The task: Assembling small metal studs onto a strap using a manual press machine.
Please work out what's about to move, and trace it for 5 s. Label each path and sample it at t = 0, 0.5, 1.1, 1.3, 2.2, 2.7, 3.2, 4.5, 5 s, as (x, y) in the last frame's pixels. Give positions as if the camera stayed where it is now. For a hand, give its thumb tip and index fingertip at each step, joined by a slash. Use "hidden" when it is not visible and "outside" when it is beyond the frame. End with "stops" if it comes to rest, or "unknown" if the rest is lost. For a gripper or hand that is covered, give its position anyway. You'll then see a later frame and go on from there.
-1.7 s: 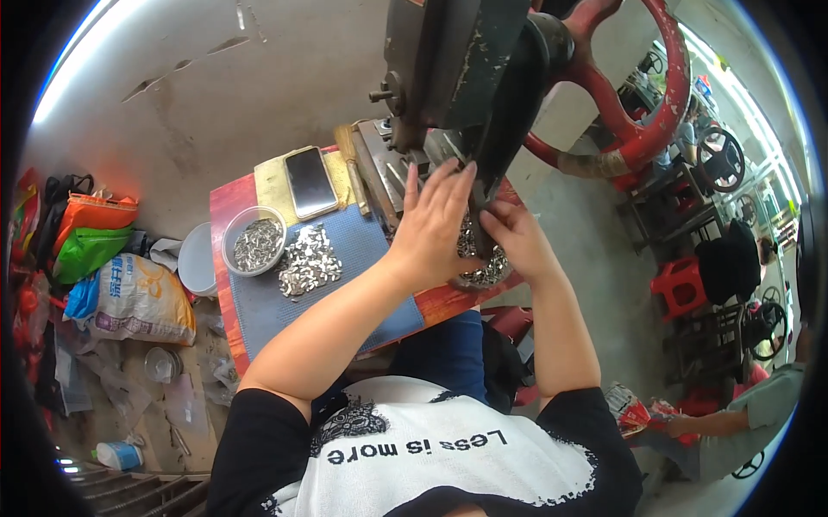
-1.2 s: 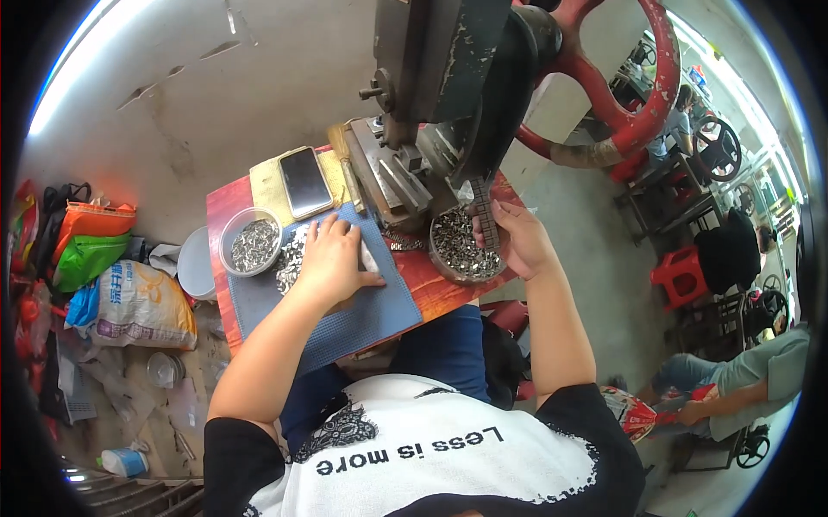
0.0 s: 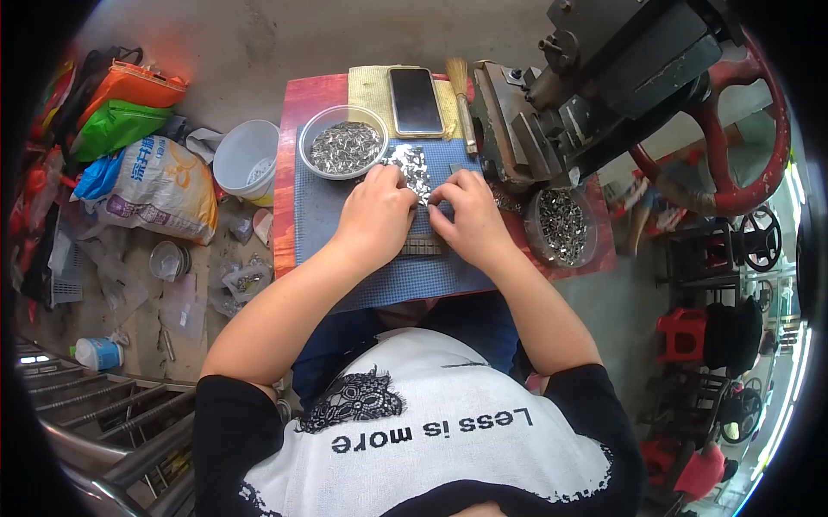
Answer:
left hand: (409, 214)/(409, 205) (380, 213)/(378, 205) (370, 248)/(367, 240) (370, 250)/(368, 242) (367, 237)/(365, 231) (380, 241)/(380, 233) (374, 222)/(374, 212) (378, 212)/(374, 205) (399, 237)/(395, 228)
right hand: (433, 211)/(437, 203) (446, 248)/(446, 240) (431, 218)/(436, 211) (431, 248)/(434, 237) (434, 249)/(437, 240) (434, 248)/(436, 238) (423, 230)/(426, 223) (430, 249)/(430, 240) (405, 216)/(405, 206)

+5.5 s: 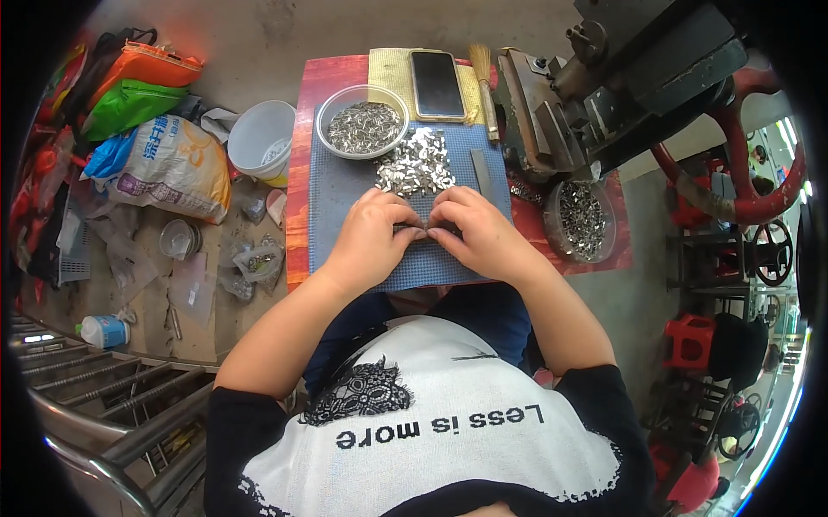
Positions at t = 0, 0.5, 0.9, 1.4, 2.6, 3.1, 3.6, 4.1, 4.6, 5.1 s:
dark slotted metal jig bar: (423, 230) (423, 230) (423, 230) (423, 230) (423, 230) (423, 230) (423, 230) (410, 229) (396, 231) (407, 230)
left hand: (414, 232)/(413, 223) (398, 244)/(392, 225) (369, 178)/(359, 145) (359, 142)/(363, 129) (369, 128)/(375, 121) (365, 117)/(364, 115) (365, 121)/(348, 115) (389, 231)/(377, 214) (397, 237)/(377, 221) (396, 239)/(380, 225)
right hand: (434, 235)/(439, 225) (446, 221)/(445, 213) (458, 214)/(466, 210) (461, 214)/(467, 213) (361, 120)/(381, 124) (356, 108)/(369, 110) (360, 110)/(369, 116) (394, 214)/(403, 211) (390, 222)/(400, 211) (413, 224)/(417, 215)

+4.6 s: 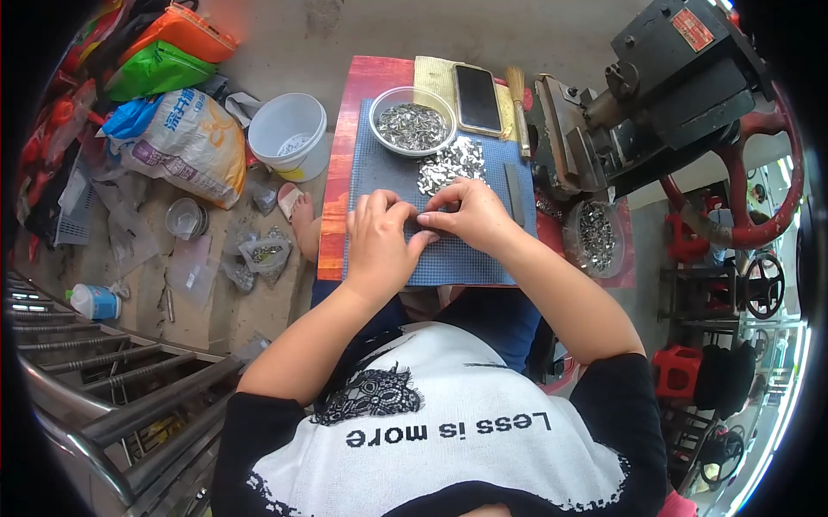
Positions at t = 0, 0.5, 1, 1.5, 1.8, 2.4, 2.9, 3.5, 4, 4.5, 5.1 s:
dark slotted metal jig bar: (432, 229) (443, 228) (442, 229) (448, 229) (451, 229) (454, 230) (452, 229) (458, 232) stops
right hand: (423, 221)/(432, 212) (445, 225)/(448, 218) (438, 224)/(446, 216) (459, 226)/(465, 220) (463, 226)/(468, 221) (484, 230)/(485, 224) (447, 228)/(452, 220) (498, 222)/(499, 213) (514, 216)/(521, 206) (492, 239)/(500, 232) (498, 190)/(506, 183)

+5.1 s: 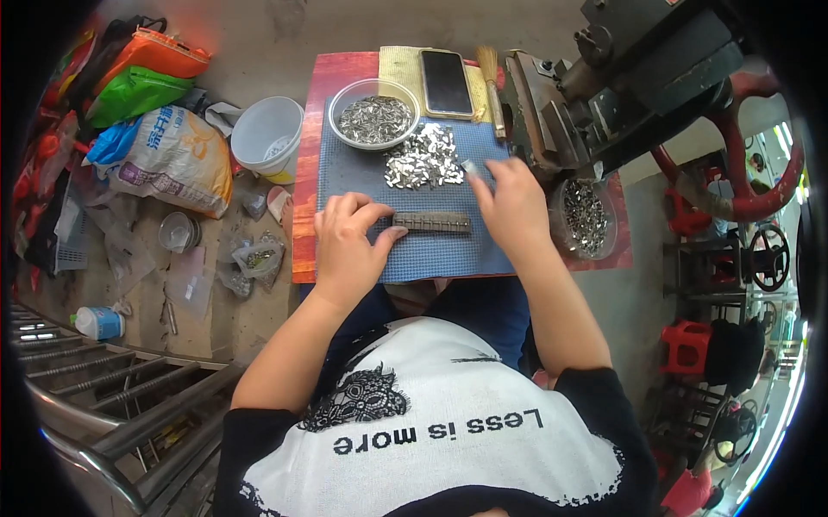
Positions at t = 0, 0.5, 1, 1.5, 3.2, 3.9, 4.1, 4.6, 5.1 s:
dark slotted metal jig bar: (431, 224) (422, 225) (425, 227) (588, 125) (594, 128) (594, 128) (594, 128) (616, 224) (611, 197)
flat steel cover plate: (476, 174) (422, 218) (424, 220) (586, 120) (606, 125) (606, 125) (606, 125) (627, 218) (494, 186)
left hand: (398, 232)/(386, 215) (390, 217)/(388, 214) (397, 231)/(388, 216) (538, 186)/(518, 76) (563, 148)/(528, 51) (564, 180)/(526, 74) (570, 179)/(548, 72) (579, 247)/(623, 157) (480, 214)/(473, 146)
right hand: (471, 175)/(481, 167) (447, 229)/(445, 208) (442, 237)/(443, 217) (573, 139)/(585, 137) (769, 164)/(775, 169) (726, 186)/(734, 193) (705, 190)/(718, 205) (602, 208)/(599, 208) (600, 184)/(588, 190)

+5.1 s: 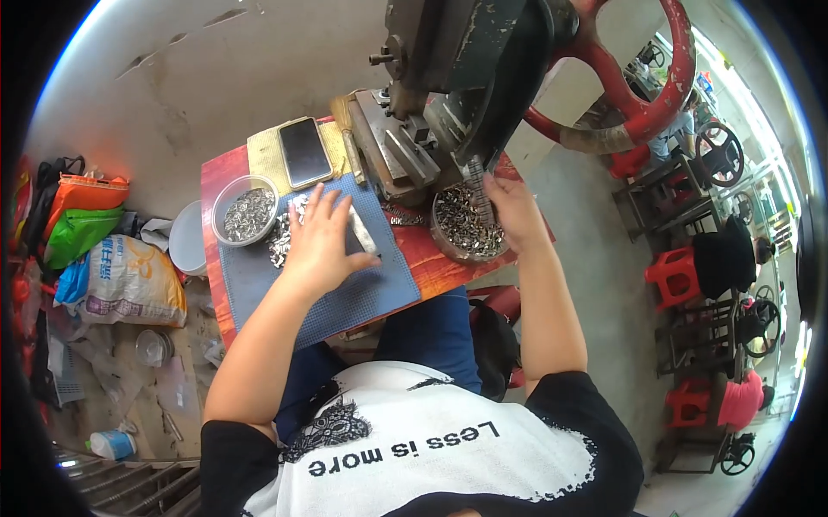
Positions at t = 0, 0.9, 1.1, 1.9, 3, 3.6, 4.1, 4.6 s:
dark slotted metal jig bar: (480, 191) (350, 254) (350, 257) (482, 178) (308, 292) (315, 288) stops
flat steel cover plate: (362, 233) (348, 219) stops
left hand: (368, 259)/(341, 201) (329, 300)/(325, 285) (331, 299)/(328, 287) (328, 294)/(325, 286) (299, 297)/(288, 284) (285, 276)/(281, 268) (289, 266)/(288, 260) (287, 265)/(283, 257)
right hand: (478, 179)/(473, 190) (357, 267)/(354, 243) (356, 268)/(355, 245) (490, 193)/(492, 173) (303, 264)/(299, 256) (324, 243)/(320, 236) (310, 260)/(305, 253) (349, 280)/(348, 271)

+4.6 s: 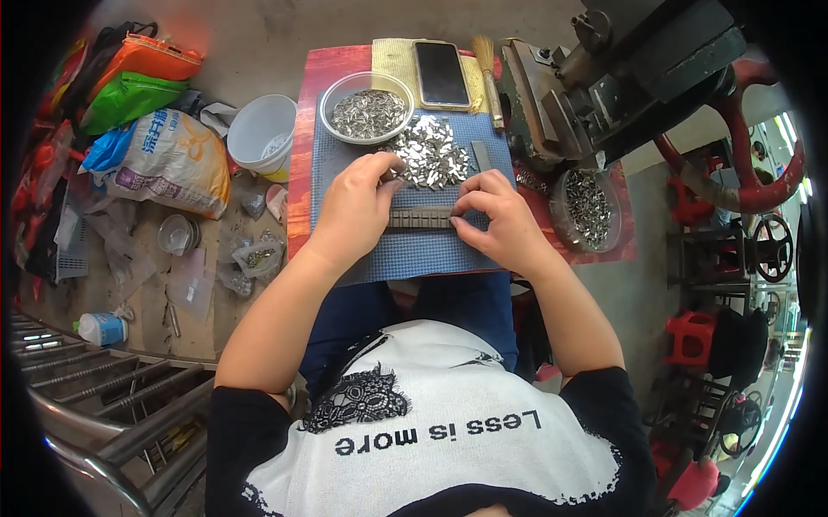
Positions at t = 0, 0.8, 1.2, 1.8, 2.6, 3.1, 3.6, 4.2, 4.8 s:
left hand: (395, 183)/(394, 173) (376, 197)/(375, 188) (388, 219)/(382, 211) (401, 188)/(400, 179) (389, 205)/(386, 200) (398, 210)/(394, 205) (403, 187)/(400, 177) (403, 219)/(403, 208) (413, 177)/(411, 173)
right hand: (459, 222)/(462, 213) (451, 190)/(451, 182) (455, 223)/(457, 212) (438, 191)/(441, 184) (446, 195)/(444, 189) (445, 221)/(446, 209) (431, 185)/(434, 179) (449, 193)/(452, 184) (438, 193)/(443, 184)

